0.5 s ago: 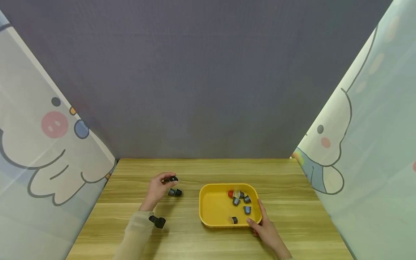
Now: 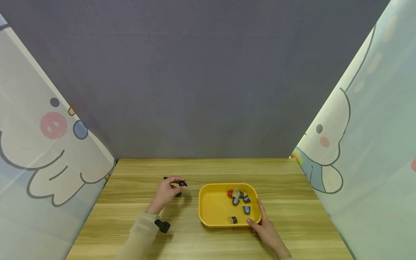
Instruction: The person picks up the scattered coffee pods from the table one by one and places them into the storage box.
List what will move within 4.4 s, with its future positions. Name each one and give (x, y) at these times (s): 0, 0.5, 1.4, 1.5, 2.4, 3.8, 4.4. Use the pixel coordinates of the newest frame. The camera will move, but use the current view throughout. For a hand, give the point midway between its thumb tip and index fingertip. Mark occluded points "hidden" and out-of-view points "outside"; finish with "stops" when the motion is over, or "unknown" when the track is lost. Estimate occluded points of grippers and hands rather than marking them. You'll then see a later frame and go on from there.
black coffee pod: (183, 183) (189, 186) (197, 185) (199, 186) (216, 188) (239, 193) (235, 214)
left hand: (183, 187) (190, 190) (199, 189) (201, 189) (220, 192) (243, 198) (243, 195)

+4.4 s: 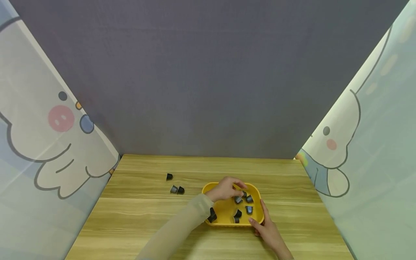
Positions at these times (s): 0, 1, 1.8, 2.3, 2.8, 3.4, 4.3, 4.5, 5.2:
left hand: (246, 195) (240, 189) (210, 181) (179, 181) (168, 182) (166, 185) (168, 192) (168, 193) (173, 190)

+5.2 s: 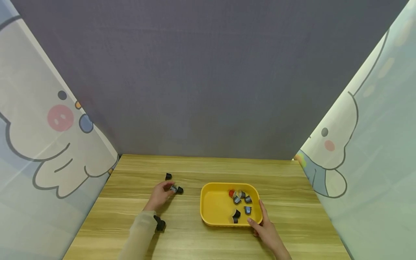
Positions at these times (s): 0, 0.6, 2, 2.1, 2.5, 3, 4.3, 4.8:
silver-gray coffee pod: (174, 188) (172, 189) (177, 181) (178, 181) (185, 181) (201, 183) (221, 181) (223, 179)
left hand: (172, 191) (171, 193) (176, 185) (177, 185) (185, 185) (202, 187) (224, 186) (226, 183)

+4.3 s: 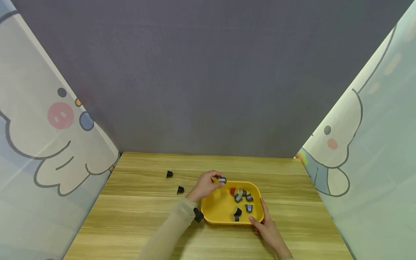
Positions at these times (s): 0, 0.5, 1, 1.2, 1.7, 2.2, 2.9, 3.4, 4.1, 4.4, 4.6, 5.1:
silver-gray coffee pod: (222, 180) (224, 177) (229, 176) (230, 178) (232, 181) (234, 182) (240, 192) (242, 207) stops
left hand: (225, 184) (227, 182) (232, 181) (233, 183) (235, 186) (237, 188) (243, 199) (243, 197) (241, 194) (239, 190) (237, 188) (232, 185)

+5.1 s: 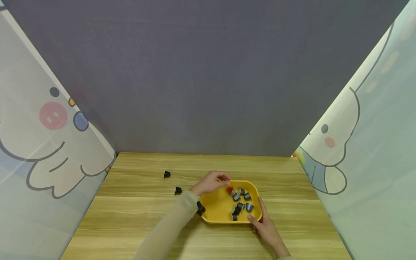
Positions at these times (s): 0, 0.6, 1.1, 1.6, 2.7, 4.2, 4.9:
left hand: (231, 185) (224, 181) (220, 183) (216, 183) (188, 175) (176, 194) (176, 196)

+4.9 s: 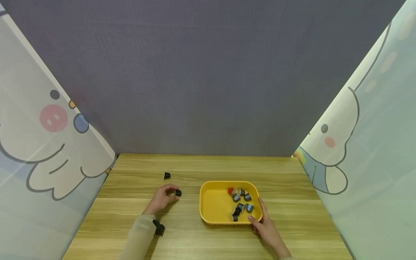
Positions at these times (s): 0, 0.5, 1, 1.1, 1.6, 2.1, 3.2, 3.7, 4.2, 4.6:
black coffee pod: (178, 193) (178, 192) (178, 190) (179, 190) (179, 188) (182, 186) (198, 191) (210, 192) (224, 192) (230, 188)
left hand: (176, 197) (176, 197) (176, 194) (176, 194) (177, 191) (179, 189) (198, 195) (210, 196) (224, 196) (231, 192)

